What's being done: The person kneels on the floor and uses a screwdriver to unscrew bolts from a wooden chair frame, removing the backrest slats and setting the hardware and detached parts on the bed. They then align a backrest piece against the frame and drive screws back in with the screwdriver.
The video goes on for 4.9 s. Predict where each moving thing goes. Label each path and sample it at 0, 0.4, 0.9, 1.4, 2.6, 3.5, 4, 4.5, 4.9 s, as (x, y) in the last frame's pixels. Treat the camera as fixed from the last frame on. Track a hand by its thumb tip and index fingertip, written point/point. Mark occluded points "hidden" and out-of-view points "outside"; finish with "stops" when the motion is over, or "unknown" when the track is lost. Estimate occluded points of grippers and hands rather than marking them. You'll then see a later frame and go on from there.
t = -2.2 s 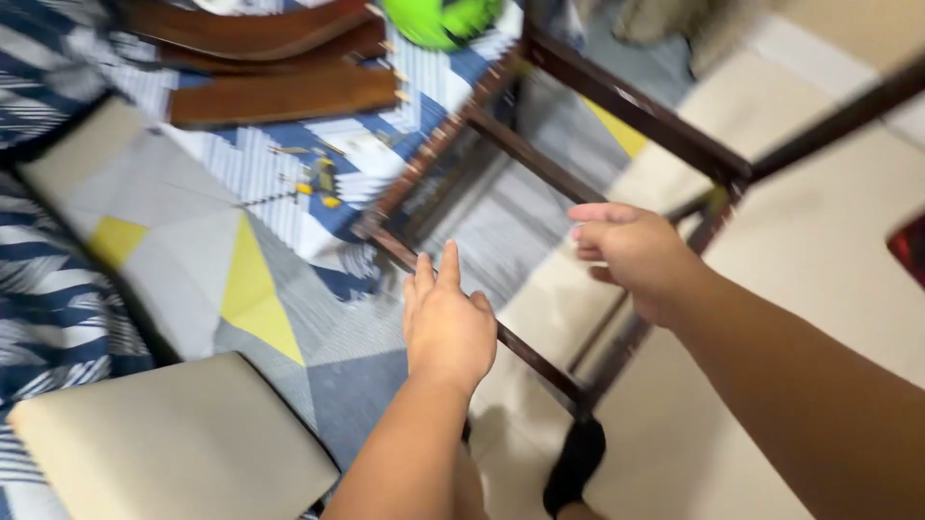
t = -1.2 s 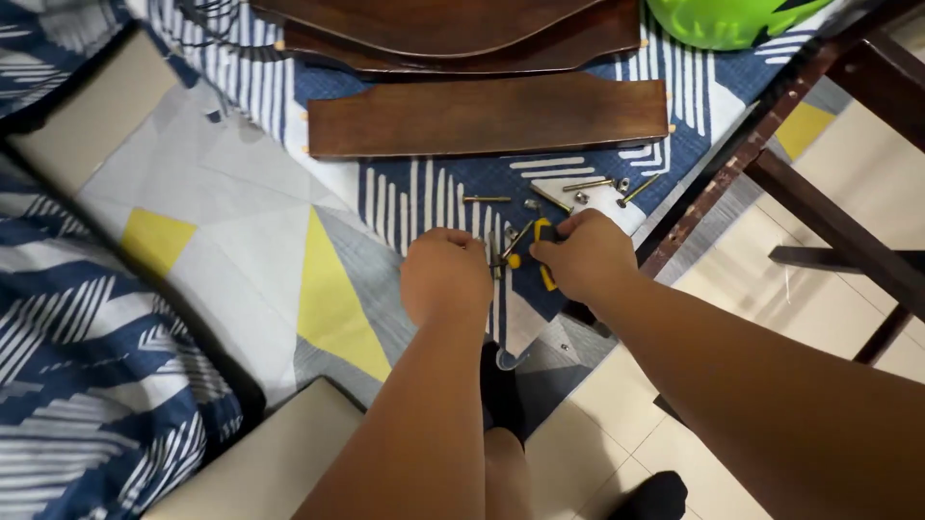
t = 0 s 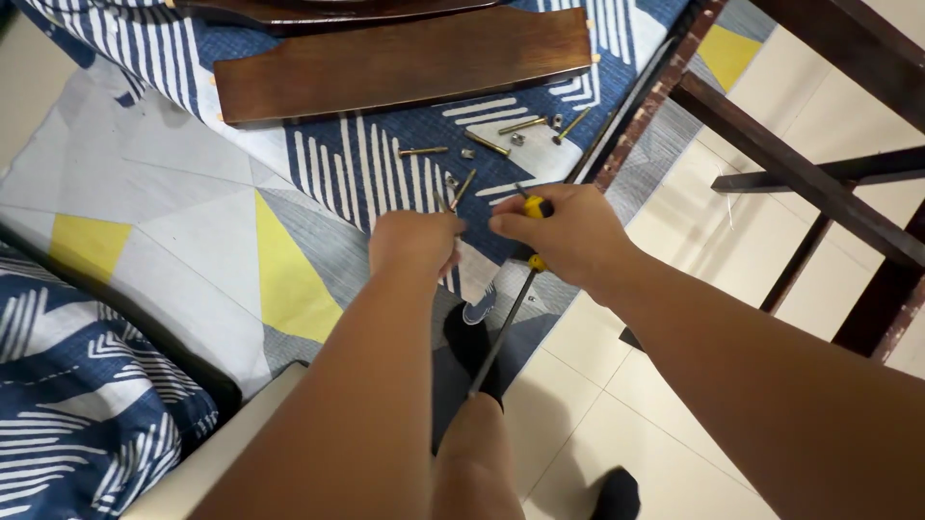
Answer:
yellow and black T-handle hex screwdriver: (541, 248) (656, 337) outside outside (877, 482) outside outside outside (916, 506)
long brass bolt: (442, 204) (535, 238) (858, 455) (913, 442) (835, 379) outside outside (799, 433) (798, 425)
small silver barrel nut: hidden hidden hidden (839, 432) (801, 410) outside outside (745, 356) (709, 369)
left hand: (459, 222)/(453, 237) (546, 248)/(549, 265) (849, 430)/(858, 443) (843, 433)/(838, 420) (801, 424)/(810, 395) outside outside (742, 358)/(739, 348) (700, 360)/(699, 364)
right hand: (497, 228)/(501, 220) (570, 279)/(560, 255) (896, 481)/(853, 448) outside (862, 399)/(864, 375) outside outside (829, 461)/(804, 444) (825, 450)/(803, 435)

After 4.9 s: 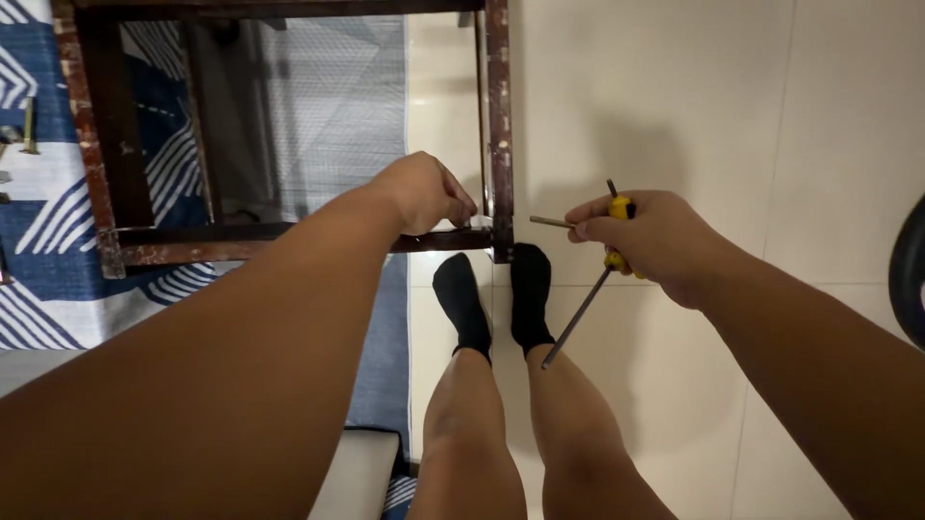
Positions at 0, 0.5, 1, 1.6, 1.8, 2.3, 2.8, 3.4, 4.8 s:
yellow and black T-handle hex screwdriver: (619, 246) (597, 242) (581, 249) (586, 235) (561, 235) (560, 254) (557, 259) (547, 259) (642, 235)
long brass bolt: (552, 222) (537, 220) (531, 230) (531, 228) (520, 229) (523, 233) hidden hidden (488, 219)
left hand: (456, 217)/(463, 221) (460, 221)/(472, 220) (458, 244)/(465, 232) (451, 257)/(467, 238) (453, 257)/(467, 234) (449, 257)/(472, 234) (457, 258)/(471, 235) (458, 253)/(474, 234) (539, 229)/(526, 209)
right hand: (582, 232)/(571, 228) (562, 229)/(558, 223) (554, 237)/(549, 234) (555, 226)/(547, 229) (527, 236)/(524, 233) (530, 228)/(527, 231) (524, 217)/(527, 251) (534, 215)/(523, 238) (646, 212)/(634, 201)

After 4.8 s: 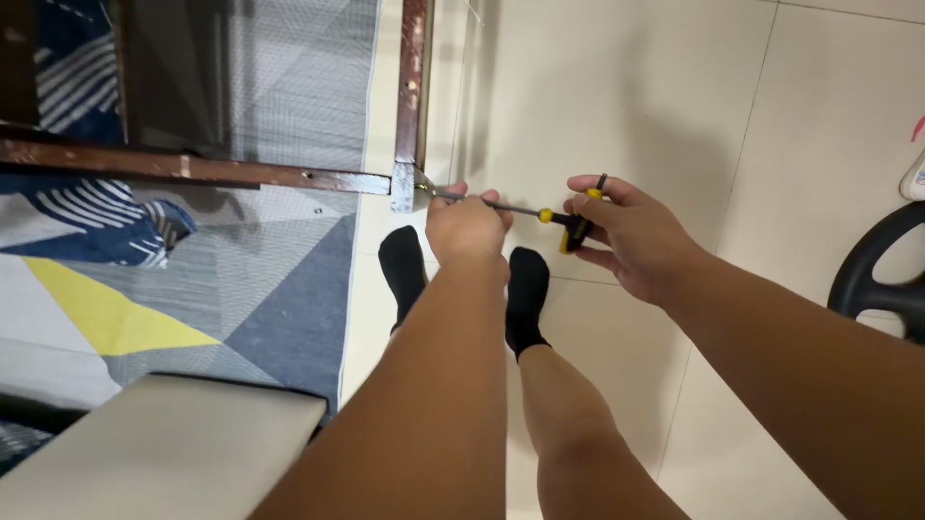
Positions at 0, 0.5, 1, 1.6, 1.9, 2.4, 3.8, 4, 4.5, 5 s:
yellow and black T-handle hex screwdriver: (572, 222) (562, 218) (568, 206) (566, 203) (565, 202) (568, 189) (572, 202) (567, 208) (572, 195) (571, 198)
left hand: (472, 203)/(465, 183) (462, 198)/(448, 183) (460, 197)/(454, 181) (458, 193)/(451, 176) (454, 197)/(447, 176) (448, 192)/(445, 175) (438, 191)/(439, 177) (441, 194)/(456, 181) (447, 189)/(458, 173) (468, 190)/(482, 179)
right hand: (578, 198)/(571, 188) (569, 198)/(560, 186) (580, 181)/(570, 162) (584, 201)/(564, 181) (582, 221)/(560, 205) (595, 218)/(561, 197) (586, 171)/(581, 159) (578, 189)/(566, 201) (581, 189)/(573, 193) (588, 218)/(581, 193)

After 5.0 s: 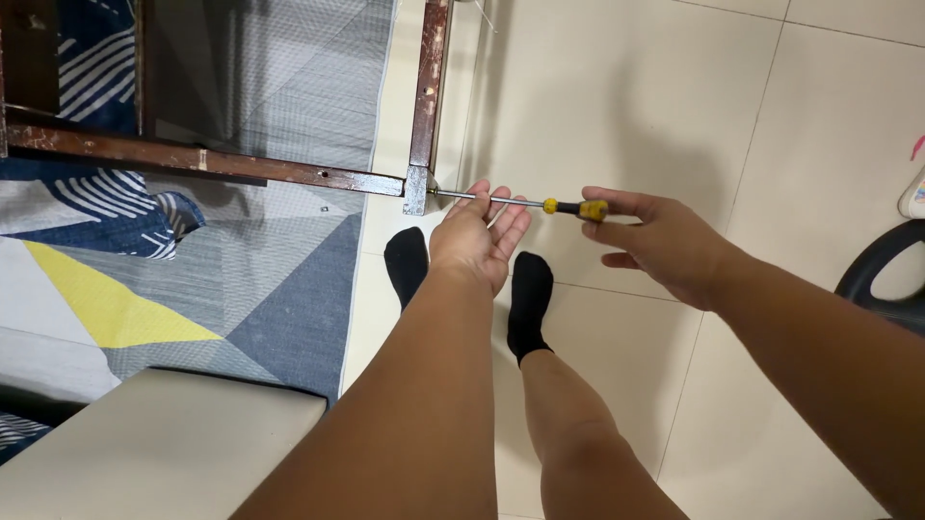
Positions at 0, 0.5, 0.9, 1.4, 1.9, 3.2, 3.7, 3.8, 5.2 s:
yellow and black T-handle hex screwdriver: (577, 208) (579, 190) (582, 200) (584, 189) (578, 202) (578, 218) (580, 194) (576, 205) (574, 203)
right hand: (593, 228)/(586, 203) (612, 185)/(589, 175) (593, 173)/(589, 192) (595, 187)/(585, 190) (601, 216)/(591, 206) (605, 192)/(612, 181) (600, 190)/(584, 204) (601, 188)/(608, 186) (603, 183)/(584, 186)

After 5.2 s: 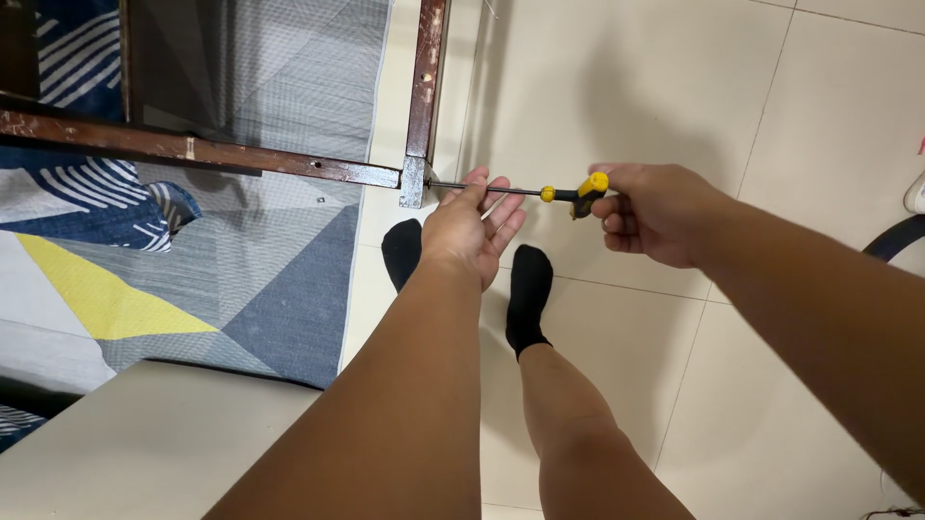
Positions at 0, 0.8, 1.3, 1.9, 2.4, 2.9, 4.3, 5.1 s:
left hand: (476, 183)/(488, 173) (471, 178)/(485, 175) (465, 179)/(482, 174) (463, 181)/(481, 177) (460, 181)/(481, 182) (470, 176)/(486, 175) (477, 171)/(486, 192) (473, 186)/(484, 176)
right hand: (606, 174)/(586, 177) (596, 219)/(590, 182) (592, 214)/(582, 175) (596, 228)/(583, 195) (611, 185)/(588, 176) (589, 167)/(595, 195) (589, 246)/(594, 171) (597, 171)/(569, 199)

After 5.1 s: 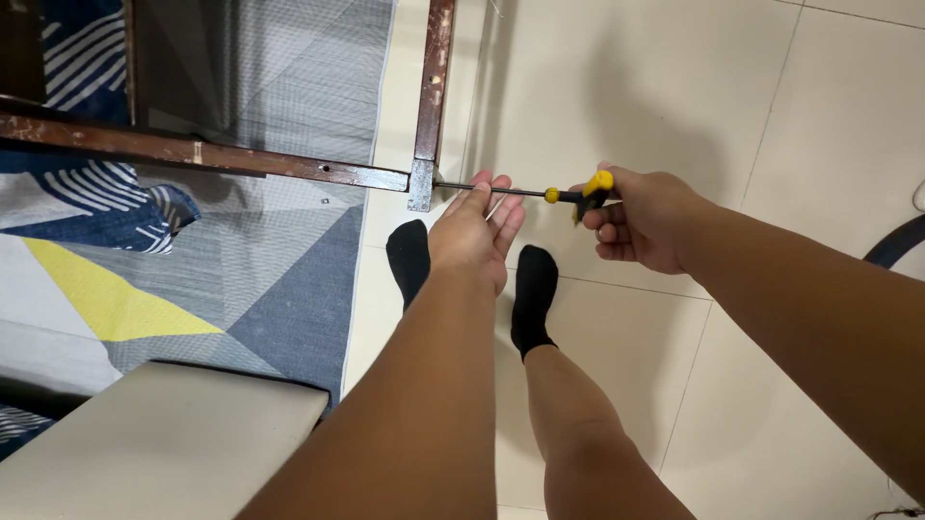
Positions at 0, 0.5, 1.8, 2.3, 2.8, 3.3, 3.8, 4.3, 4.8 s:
left hand: (479, 186)/(490, 176) (486, 181)/(490, 191) (338, 132)/(375, 142) (346, 139)/(360, 141) (335, 139)/(360, 154) (260, 154)/(306, 156) (263, 157)/(311, 159) (284, 145)/(349, 160) (286, 153)/(350, 168)
right hand: (605, 171)/(576, 199) (604, 219)/(587, 193) (600, 185)/(582, 192) (607, 164)/(584, 184) (602, 185)/(578, 201) (586, 208)/(582, 172) (582, 183)/(584, 225) (599, 159)/(573, 186) (584, 171)/(574, 212)

